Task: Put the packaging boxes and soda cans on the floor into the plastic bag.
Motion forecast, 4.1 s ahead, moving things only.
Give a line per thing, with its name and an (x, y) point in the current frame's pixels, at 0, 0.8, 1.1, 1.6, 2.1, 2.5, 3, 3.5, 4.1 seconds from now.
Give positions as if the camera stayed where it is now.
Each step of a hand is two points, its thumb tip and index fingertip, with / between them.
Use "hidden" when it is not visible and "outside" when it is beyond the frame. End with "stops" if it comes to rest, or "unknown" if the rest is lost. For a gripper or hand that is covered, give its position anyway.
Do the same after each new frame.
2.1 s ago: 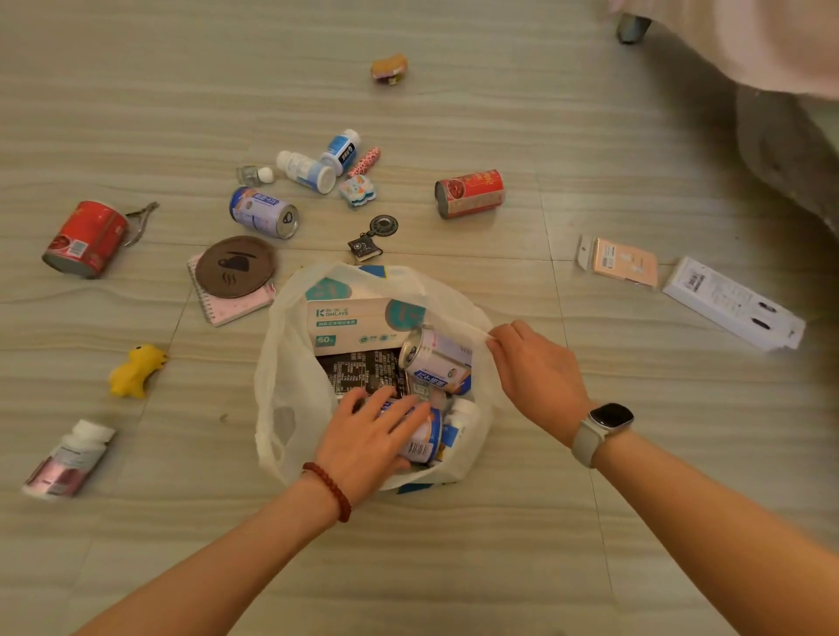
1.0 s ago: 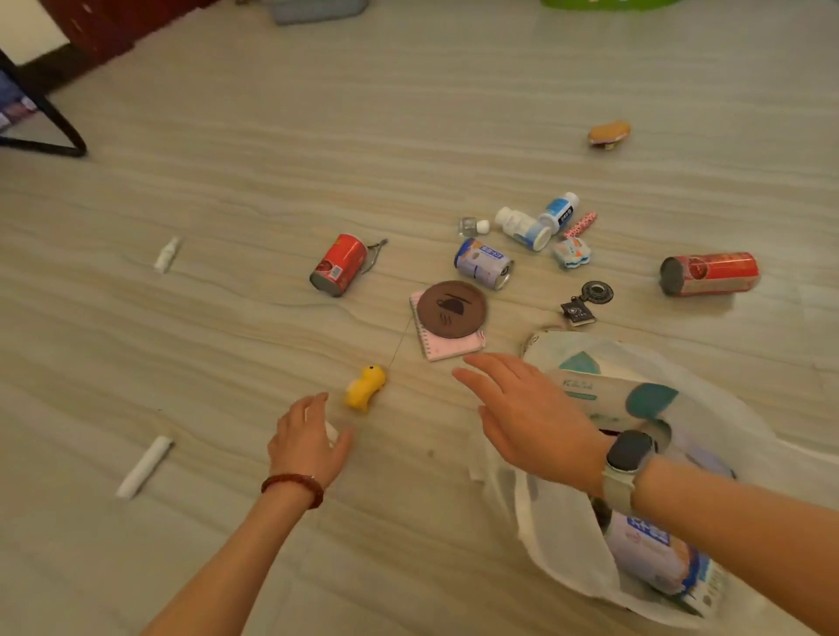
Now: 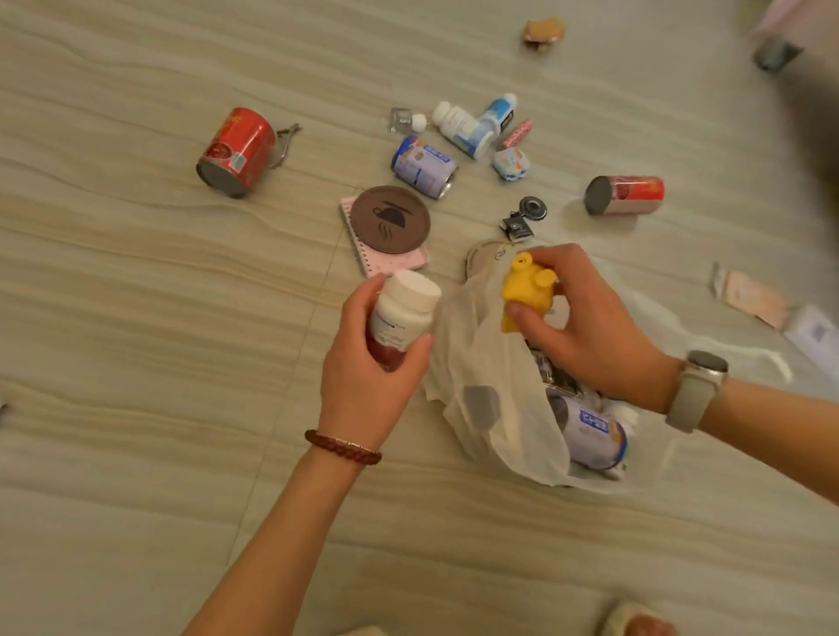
white pill bottle with pink label: (400, 319) (574, 346) (570, 347) (564, 343) stops
yellow toy duck: (527, 291) (587, 368) stops
dark brown round coaster: (389, 219) (389, 219) (389, 219) (389, 219) (382, 224) (342, 279) (492, 220) (683, 324) (636, 379)
pink spiral notebook: (384, 249) (384, 249) (384, 249) (384, 249) (384, 249) (323, 322) (334, 296) (467, 294) (583, 352)
left hand: (440, 333)/(398, 275) (561, 372)/(557, 327) (541, 363)/(553, 329) (347, 301)/(312, 266) (332, 316)/(301, 282) (280, 303)/(269, 305) (338, 304)/(289, 281) (464, 307)/(425, 259) (567, 360)/(556, 300)
right hand: (504, 304)/(513, 255) (612, 346)/(595, 311) (578, 396)/(582, 353) (448, 233)/(447, 225) (390, 233)/(420, 230) (368, 270)/(378, 265) (517, 198)/(516, 195) (708, 302)/(700, 286) (663, 367)/(650, 358)

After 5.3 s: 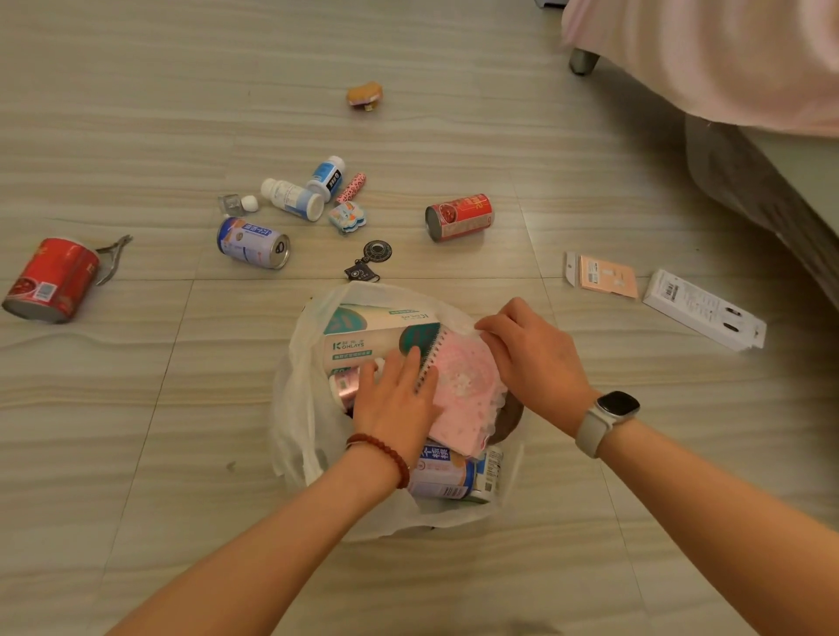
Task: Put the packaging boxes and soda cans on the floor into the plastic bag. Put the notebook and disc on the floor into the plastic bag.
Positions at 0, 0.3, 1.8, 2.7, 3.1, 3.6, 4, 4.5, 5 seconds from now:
white plastic bag: (393, 413) (405, 421) (373, 421) stops
pink spiral notebook: (461, 391) (392, 433) stops
flat peach-colored package: (603, 275) (603, 275) (603, 275) (583, 274) (571, 299) (542, 163) (325, 305) (263, 391) (220, 371)
long white packaging box: (705, 309) (705, 309) (705, 309) (691, 308) (670, 320) (634, 196) (486, 65) (275, 171) (367, 288)
left hand: (434, 394)/(431, 351) (357, 408)/(317, 346) (385, 199)/(374, 179) (600, 278)/(594, 249) (590, 306)/(568, 271) (536, 126)/(524, 120) (284, 297)/(275, 266) (221, 378)/(205, 357) (182, 371)/(158, 349)
right hand: (482, 325)/(477, 312) (487, 349)/(486, 319) (489, 216)/(472, 192) (656, 313)/(658, 282) (639, 331)/(648, 293) (597, 201)/(608, 176) (413, 133)/(422, 23) (235, 255)/(256, 101) (344, 345)/(347, 233)

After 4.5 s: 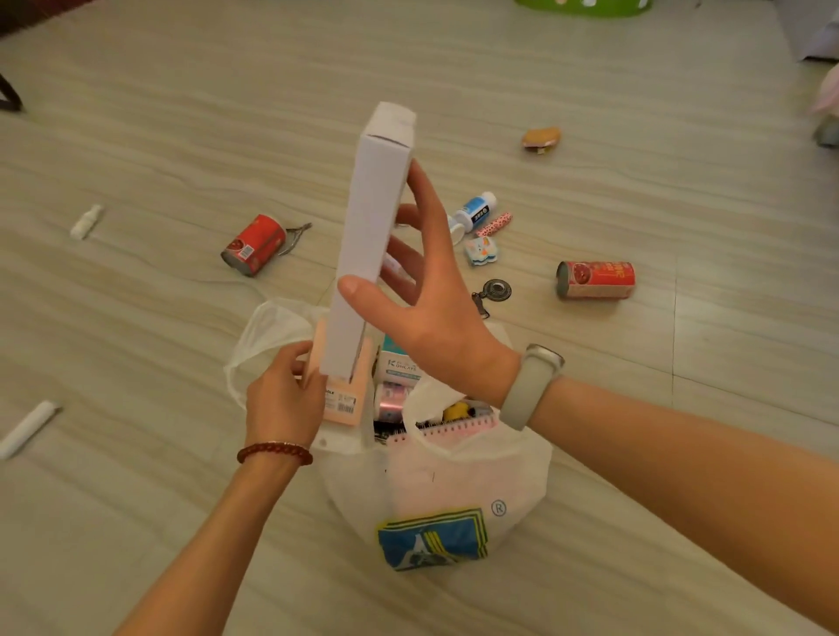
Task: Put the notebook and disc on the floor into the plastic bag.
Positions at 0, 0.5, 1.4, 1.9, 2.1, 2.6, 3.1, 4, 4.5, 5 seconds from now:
white plastic bag: (419, 459) (419, 459) (419, 459) (419, 459) (419, 459) (429, 444) (418, 448) (411, 447) (402, 455) (421, 436)
flat peach-colored package: (338, 387) (311, 362) (288, 362) (288, 358) (333, 377) (468, 405) (482, 397) stops
long white packaging box: (370, 243) (433, 339) (386, 333) (359, 397) (379, 402) (360, 424) stops
left hand: (316, 363)/(313, 342) (291, 348)/(283, 326) (266, 349)/(254, 325) (265, 346)/(255, 320) (313, 360)/(309, 337) (449, 403)/(454, 376) (322, 371)/(269, 350) (358, 302)/(325, 275) (278, 389)/(279, 414) (277, 259)/(282, 268)
right hand: (339, 285)/(400, 166) (414, 375)/(454, 277) (413, 336)/(418, 274) (392, 398)/(403, 346) (430, 427)/(432, 371) (538, 322)/(531, 342) (481, 437)/(486, 422) (501, 342)/(482, 336) (416, 415)/(408, 374) (590, 260)/(570, 282)

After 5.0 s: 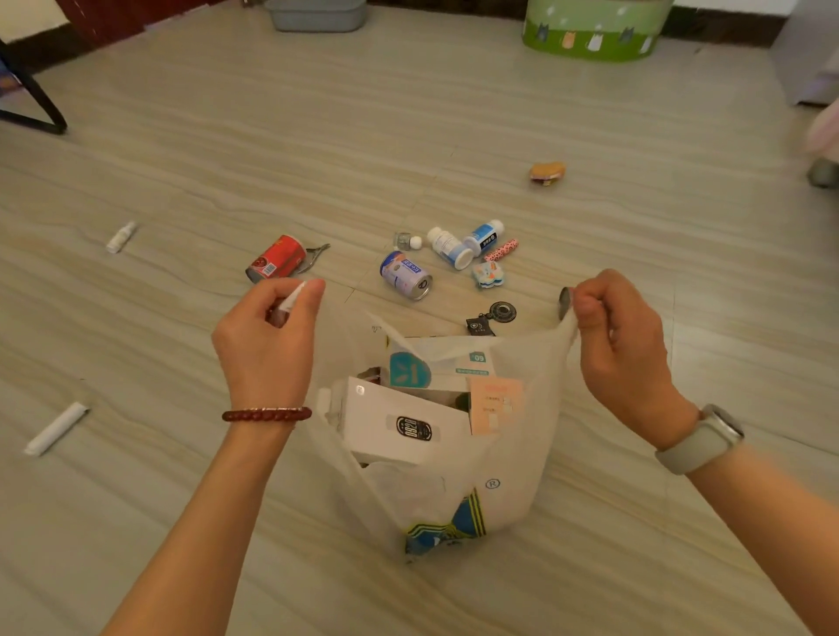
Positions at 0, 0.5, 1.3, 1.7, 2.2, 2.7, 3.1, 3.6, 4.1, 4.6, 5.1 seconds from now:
white plastic bag: (433, 439) (438, 439) (434, 447) (448, 423) stops
black keychain with round tag: (490, 319) (490, 319) (490, 319) (490, 319) (490, 319) (498, 319) (498, 334) (500, 350) (524, 309) (419, 323) (374, 415)
red can: (568, 303) (568, 303) (568, 303) (568, 303) (594, 285) (579, 308) (567, 318) (570, 322) (582, 302) (522, 261) (461, 394)
left hand: (315, 280)/(319, 287) (350, 278)/(357, 280) (365, 330)/(357, 325) (404, 237)/(402, 237) (481, 303)/(464, 283) (489, 323)/(496, 307) (492, 358)/(487, 332) (499, 355)/(487, 341) (515, 286)/(513, 287) (384, 286)/(400, 287) (366, 398)/(363, 402)
right hand: (583, 289)/(567, 307) (551, 288)/(541, 301) (454, 341)/(447, 346) (489, 281)/(479, 275) (594, 302)/(585, 269) (581, 317)/(577, 285) (565, 325)/(569, 295) (568, 331)/(571, 300) (576, 316)/(582, 285) (523, 252)/(519, 219) (480, 415)/(461, 366)

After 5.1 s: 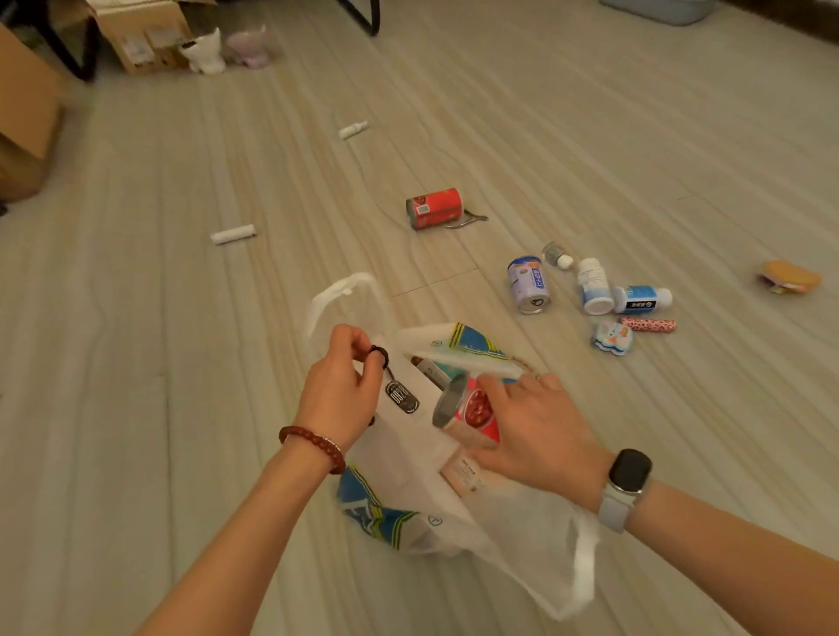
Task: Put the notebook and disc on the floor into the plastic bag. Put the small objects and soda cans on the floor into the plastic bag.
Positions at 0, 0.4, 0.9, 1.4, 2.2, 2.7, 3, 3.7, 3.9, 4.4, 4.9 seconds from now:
white plastic bag: (439, 452) (439, 452) (455, 434) (444, 436) (450, 436) (360, 432) (371, 417) stops
black keychain with round tag: (378, 365) (419, 376) (470, 388) (497, 443) (390, 382) (390, 382) (390, 382) (390, 382) (390, 382) (390, 382) hidden
red can: (472, 412) (473, 369) (410, 330) stops
beige round coaster with dog face: (516, 379) (516, 379) (516, 379) (516, 379) (516, 379) (516, 379) (516, 382) (515, 388) (511, 395) (575, 291) (353, 397)
small blue and white cartoon trinket: (612, 338) (612, 338) (612, 338) (612, 338) (612, 338) (612, 338) (612, 338) (599, 339) (593, 351) (600, 307) (424, 361)
left hand: (375, 344)/(368, 345) (418, 360)/(422, 363) (472, 369)/(478, 373) (501, 401)/(507, 398) (396, 322)/(398, 342) (237, 353)/(241, 373) (264, 335)/(248, 323) (529, 368)/(522, 330) (512, 394)/(505, 353) (566, 277)/(560, 261) (339, 351)/(333, 336)
right hand: (461, 438)/(487, 387) (474, 407)/(492, 352) (532, 357)/(527, 364) (552, 316)/(539, 318) (580, 365)/(571, 374) (446, 324)/(439, 317) (454, 343)/(440, 325) (599, 342)/(599, 317) (603, 369)/(595, 341) (593, 301)/(583, 284) (423, 361)/(404, 338)

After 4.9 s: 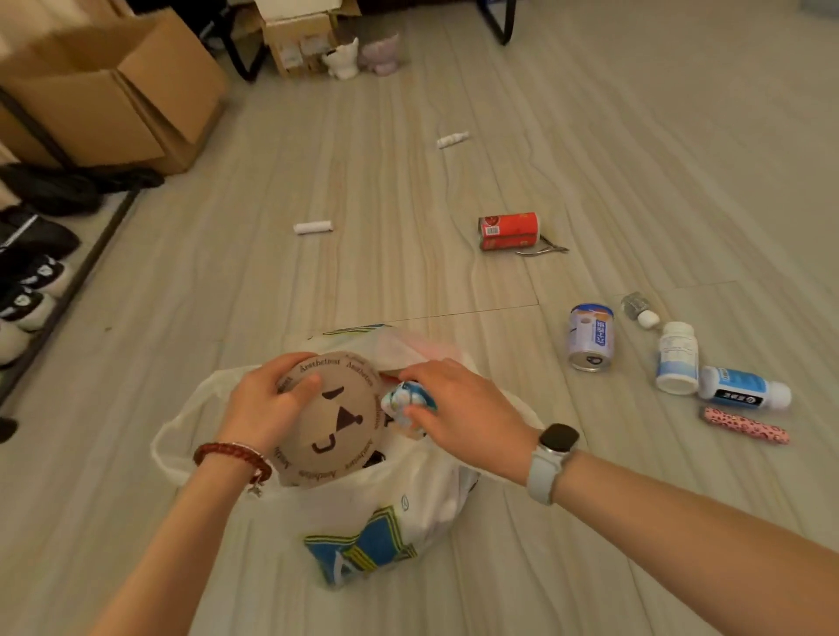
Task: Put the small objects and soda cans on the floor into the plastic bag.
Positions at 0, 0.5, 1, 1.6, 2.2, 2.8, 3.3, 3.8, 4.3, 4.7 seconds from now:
white plastic bag: (361, 466) (370, 472) (375, 463) (380, 454) (397, 453) stops
beige round coaster with dog face: (328, 417) (364, 415) (398, 425) (428, 429) (424, 437) stops
lavender and blue drink can: (591, 337) (591, 337) (591, 337) (591, 337) (591, 337) (593, 328) (607, 267) (367, 299) (327, 402) (307, 414)
white pill bottle with pale blue label: (678, 358) (678, 358) (678, 358) (678, 358) (678, 358) (658, 349) (642, 338) (510, 256) (376, 385) (360, 380)
left hand: (321, 367)/(325, 351) (336, 381)/(345, 354) (364, 400)/(356, 387) (399, 419)/(391, 392) (567, 297)/(555, 267) (612, 349)/(570, 310) (627, 268)/(599, 243) (391, 320)/(350, 261) (343, 417)/(305, 370) (313, 414)/(279, 381)
right hand: (404, 401)/(394, 370) (488, 374)/(481, 377) (476, 393)/(467, 351) (475, 450)/(459, 453) (674, 368)/(670, 330) (653, 383)/(647, 368) (630, 356)/(649, 319) (513, 268)/(511, 219) (363, 422)/(361, 359) (353, 438)/(348, 357)

